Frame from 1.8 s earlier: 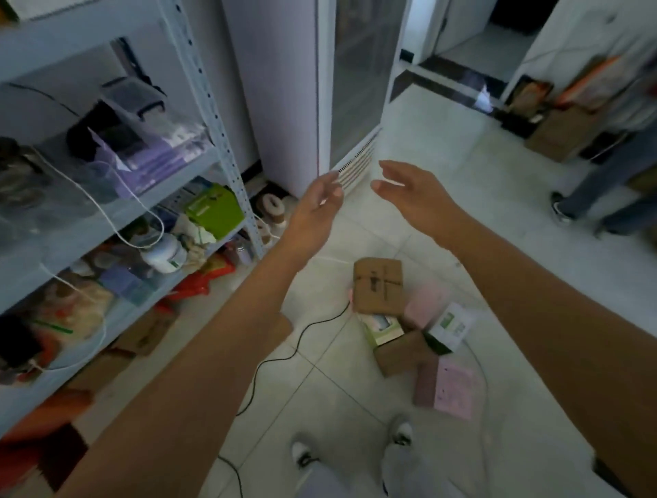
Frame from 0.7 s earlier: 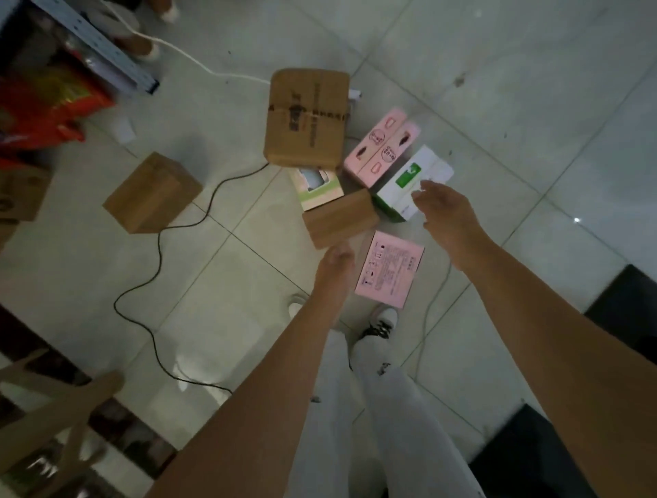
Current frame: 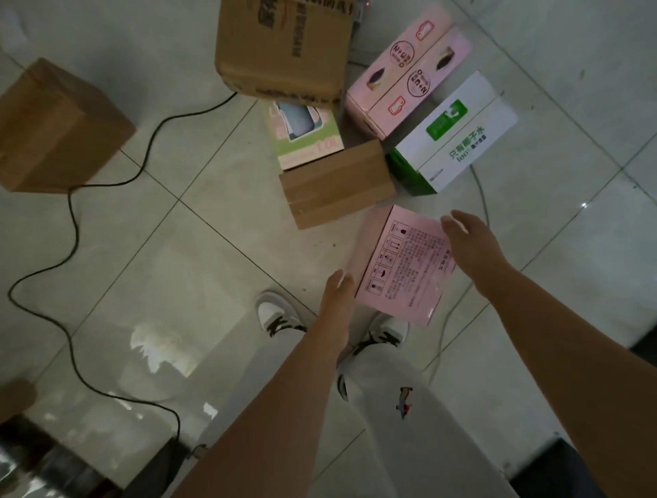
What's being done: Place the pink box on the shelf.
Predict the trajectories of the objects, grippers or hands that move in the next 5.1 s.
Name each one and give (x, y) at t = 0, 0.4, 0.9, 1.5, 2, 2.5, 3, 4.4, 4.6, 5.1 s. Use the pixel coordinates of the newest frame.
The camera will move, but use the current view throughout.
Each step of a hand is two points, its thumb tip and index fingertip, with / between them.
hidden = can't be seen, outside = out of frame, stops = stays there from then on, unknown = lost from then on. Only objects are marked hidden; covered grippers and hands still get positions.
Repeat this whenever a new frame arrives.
pink peach drink box: (402, 263) (397, 265) (363, 186) hidden hidden hidden hidden hidden hidden hidden
left hand: (347, 274)/(341, 270) (361, 281)/(374, 281) (205, 241)/(296, 279) unknown
right hand: (444, 215)/(450, 209) (422, 216)/(420, 222) outside unknown

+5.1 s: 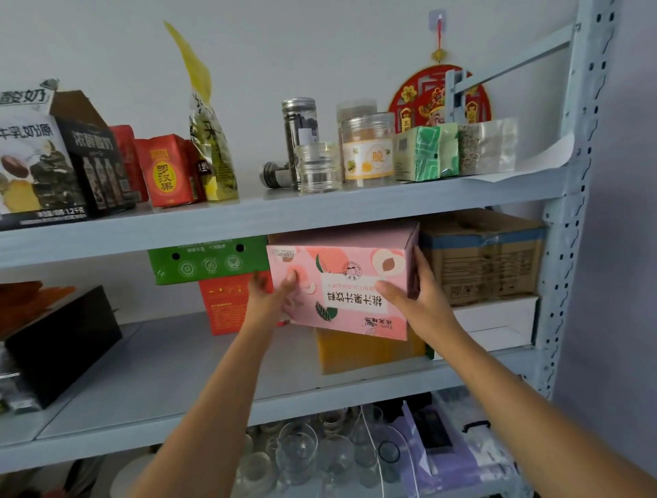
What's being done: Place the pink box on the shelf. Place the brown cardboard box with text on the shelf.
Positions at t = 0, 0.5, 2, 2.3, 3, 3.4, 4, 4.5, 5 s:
pink peach drink box: (344, 282) (361, 270) (377, 274) stops
left hand: (303, 272)/(268, 274) (319, 283)/(297, 270) (348, 314)/(344, 296) (351, 355)/(352, 344) outside outside outside outside outside
right hand: (380, 282)/(413, 241) (405, 282)/(408, 249) (398, 297)/(397, 269) (412, 350)/(398, 331) outside outside outside outside outside

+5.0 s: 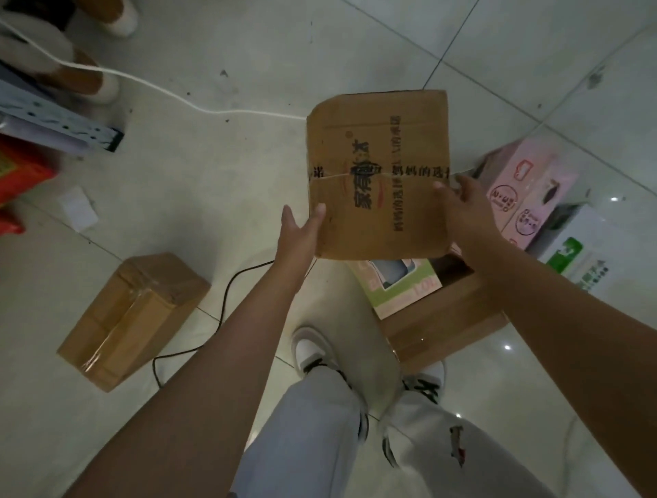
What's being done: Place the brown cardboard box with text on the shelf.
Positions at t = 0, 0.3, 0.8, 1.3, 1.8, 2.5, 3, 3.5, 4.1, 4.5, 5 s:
brown cardboard box with printed text: (379, 175) (379, 174) (385, 37) hidden hidden hidden hidden hidden hidden hidden hidden
left hand: (321, 203)/(285, 204) (345, 201)/(320, 192) (294, 101)/(259, 111) unknown
right hand: (439, 179)/(455, 173) (420, 178)/(430, 181) outside/(520, 8) unknown

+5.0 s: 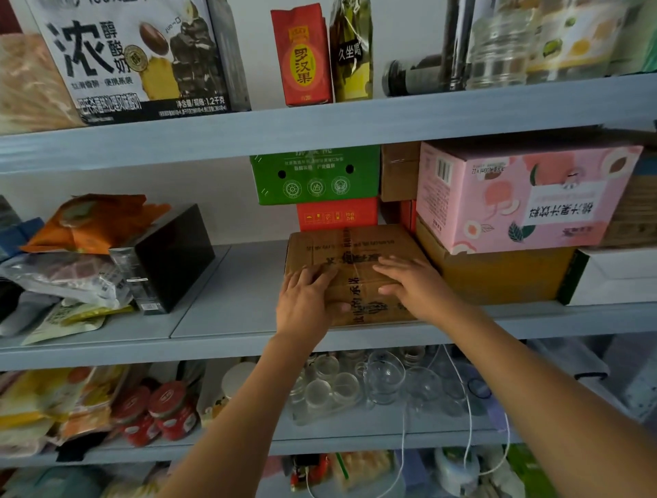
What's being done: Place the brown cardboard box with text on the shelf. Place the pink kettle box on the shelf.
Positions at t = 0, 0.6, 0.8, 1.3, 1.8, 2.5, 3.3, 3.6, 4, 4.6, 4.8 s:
left hand: (350, 301)/(334, 263) (349, 300)/(333, 266) (349, 299)/(334, 262) (360, 283)/(359, 263) (435, 333)/(439, 316) unknown
right hand: (379, 286)/(373, 260) (380, 284)/(373, 262) (381, 285)/(374, 261) (405, 270)/(404, 246) (502, 331)/(498, 306) unknown

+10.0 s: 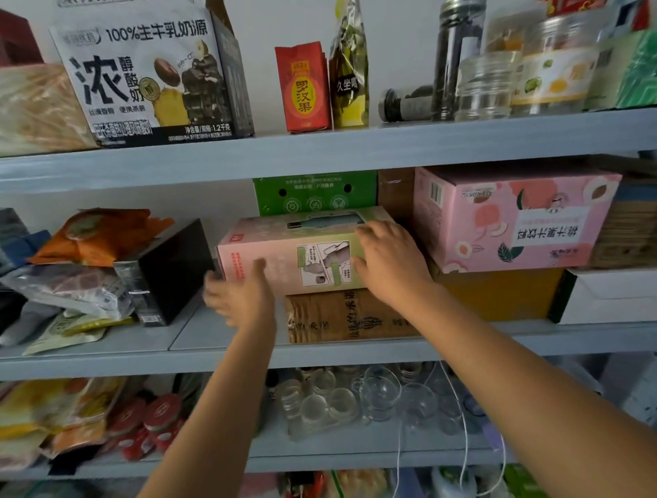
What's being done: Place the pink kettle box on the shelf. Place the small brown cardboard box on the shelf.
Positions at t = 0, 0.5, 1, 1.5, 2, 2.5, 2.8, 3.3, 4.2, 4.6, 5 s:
pink and green kettle box: (313, 252) (343, 243) (343, 244) (338, 246) stops
left hand: (261, 260)/(213, 275) (268, 235)/(270, 236) (279, 240)/(271, 237) (361, 253)/(355, 234) outside outside outside outside outside outside outside
right hand: (353, 257)/(357, 227) (363, 248)/(376, 225) (366, 246)/(378, 221) (412, 242)/(417, 212) outside outside unknown

